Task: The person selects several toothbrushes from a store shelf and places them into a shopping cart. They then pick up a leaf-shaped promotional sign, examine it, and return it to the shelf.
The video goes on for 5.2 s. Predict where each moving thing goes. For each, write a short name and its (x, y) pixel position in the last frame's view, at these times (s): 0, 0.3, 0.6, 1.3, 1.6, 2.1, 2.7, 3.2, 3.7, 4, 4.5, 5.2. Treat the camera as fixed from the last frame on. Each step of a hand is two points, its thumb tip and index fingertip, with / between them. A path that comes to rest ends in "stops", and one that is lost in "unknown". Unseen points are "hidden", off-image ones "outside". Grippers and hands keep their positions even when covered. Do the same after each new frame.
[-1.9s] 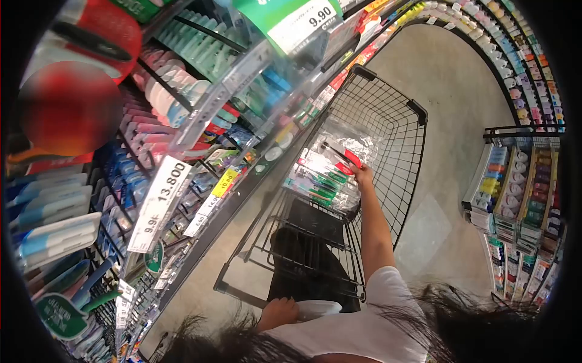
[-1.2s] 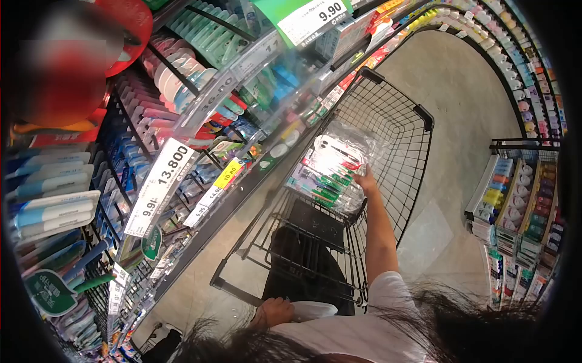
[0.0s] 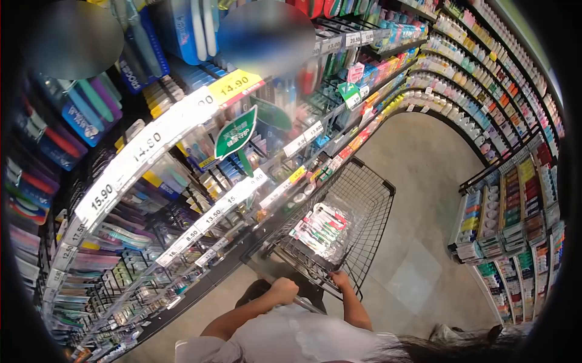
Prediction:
black wire shopping cart: (332, 227) (336, 233) (339, 230) (329, 247) (335, 241) (354, 211) (374, 191) (371, 200) (379, 196) (376, 172) stops
red and white Colgate toothbrush pack: (330, 215) (330, 215) (330, 215) (330, 215) (330, 215) (330, 215) (330, 215) (330, 215) (330, 215) (330, 215) (354, 200) (390, 172)
left hand: (289, 299)/(287, 296) (295, 297)/(292, 292) (301, 289)/(301, 285) (297, 298)/(294, 293) (297, 301)/(294, 294) (321, 273)/(320, 267) (347, 248)/(346, 244) (332, 248)/(332, 242) (347, 238)/(346, 234) (349, 171)/(345, 172) (352, 167)/(351, 167) (354, 168)/(351, 168)
right hand: (328, 273)/(331, 277) (336, 237)/(339, 240) unknown

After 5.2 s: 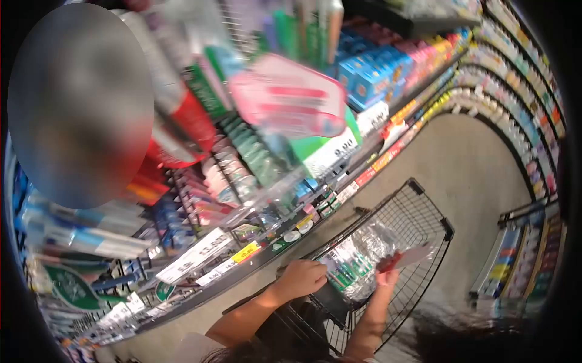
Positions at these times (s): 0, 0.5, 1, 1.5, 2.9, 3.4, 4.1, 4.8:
red and white Colgate toothbrush pack: (406, 258) (271, 151) (259, 114) (236, 112) (169, 139) stops
green Darlie pack with pink and white toothbrushes: (350, 268) hidden hidden hidden (360, 252) (431, 253) (277, 119) (274, 100)
left hand: (324, 276)/(318, 276) (336, 271)/(333, 265) (355, 281)/(357, 265) (357, 284)/(359, 268) (331, 273)/(324, 272) (328, 268)/(318, 270) (339, 271)/(339, 262) (348, 278)/(349, 270)
right hand: (396, 264)/(397, 254) (237, 226)/(257, 172) (201, 199)/(230, 142) (203, 188)/(222, 155) (372, 263)/(373, 261) (403, 275)/(405, 264) (278, 208)/(270, 179) (275, 186)/(258, 177)

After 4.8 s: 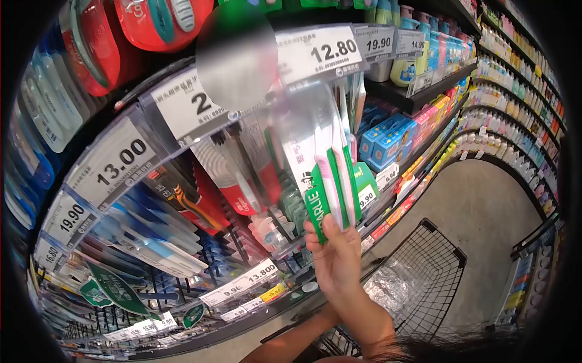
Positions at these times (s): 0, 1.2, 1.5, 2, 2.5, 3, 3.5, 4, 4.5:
green Darlie pack with pink and white toothbrushes: (320, 163) (287, 157) stops
green Darlie pack with purple and black toothbrushes: hidden (366, 303) (368, 300) (394, 299) (383, 149) (368, 131) (375, 127) (367, 129) (366, 129)
left hand: (368, 308)/(369, 301) (344, 289)/(339, 294) (350, 296)/(346, 299) (347, 291)/(342, 294) (339, 301)/(338, 298) (346, 303)/(339, 299) (346, 306)/(338, 300) (342, 304)/(340, 300) (347, 308)/(340, 303)
right hand: (330, 216)/(318, 212) (372, 320)/(382, 320) (369, 316)/(376, 319) (406, 317)/(408, 307) (410, 206)/(410, 196) (379, 174)/(378, 167) (383, 175)/(381, 165) (376, 178)/(373, 169) (379, 179)/(374, 172)

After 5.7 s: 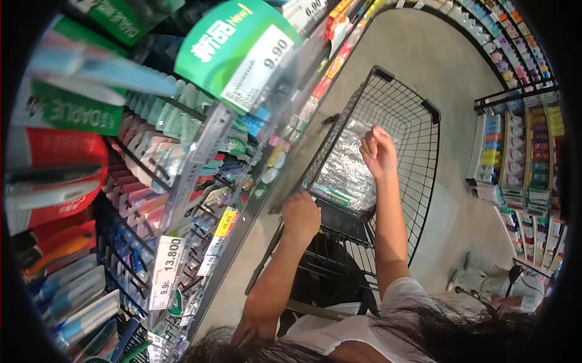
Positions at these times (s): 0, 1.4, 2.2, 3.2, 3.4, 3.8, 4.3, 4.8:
black wire shopping cart: (359, 186) (359, 186) (359, 186) (359, 186) (374, 173) (374, 167) (374, 164) (376, 169)
slim green single toothbrush pack: (332, 195) (417, 126) hidden hidden hidden hidden hidden hidden
right hand: (378, 132)/(376, 139) (416, 170)/(412, 167) outside outside outside outside unknown

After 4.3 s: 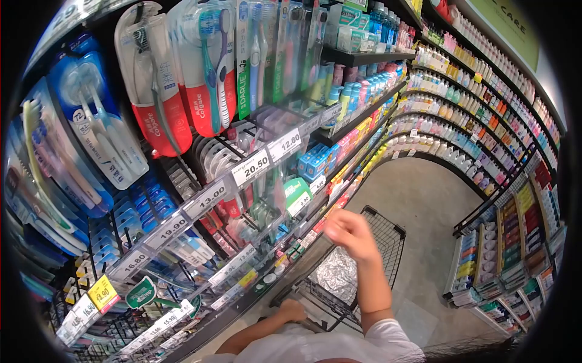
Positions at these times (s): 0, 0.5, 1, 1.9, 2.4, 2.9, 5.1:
black wire shopping cart: (344, 268) (343, 275) (337, 289) (339, 310) (339, 314) (335, 314) (330, 303)
left hand: (306, 315)/(297, 313) (303, 319)/(296, 317) (291, 326)/(285, 323) (304, 351)/(299, 351) (297, 350)/(294, 345) (293, 353)/(290, 348) unknown

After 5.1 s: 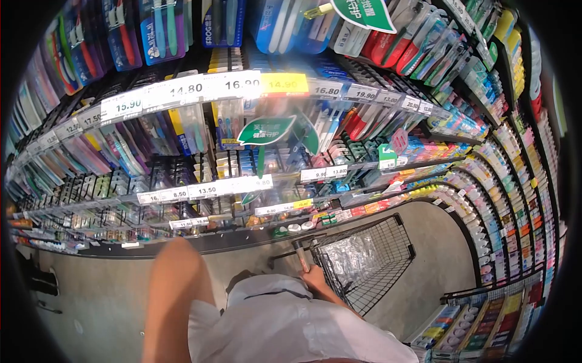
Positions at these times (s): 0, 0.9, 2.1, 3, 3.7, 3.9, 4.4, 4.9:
green leaf-shaped promotional sign: (266, 131) (269, 129) (274, 151) (255, 141) (269, 150) stops

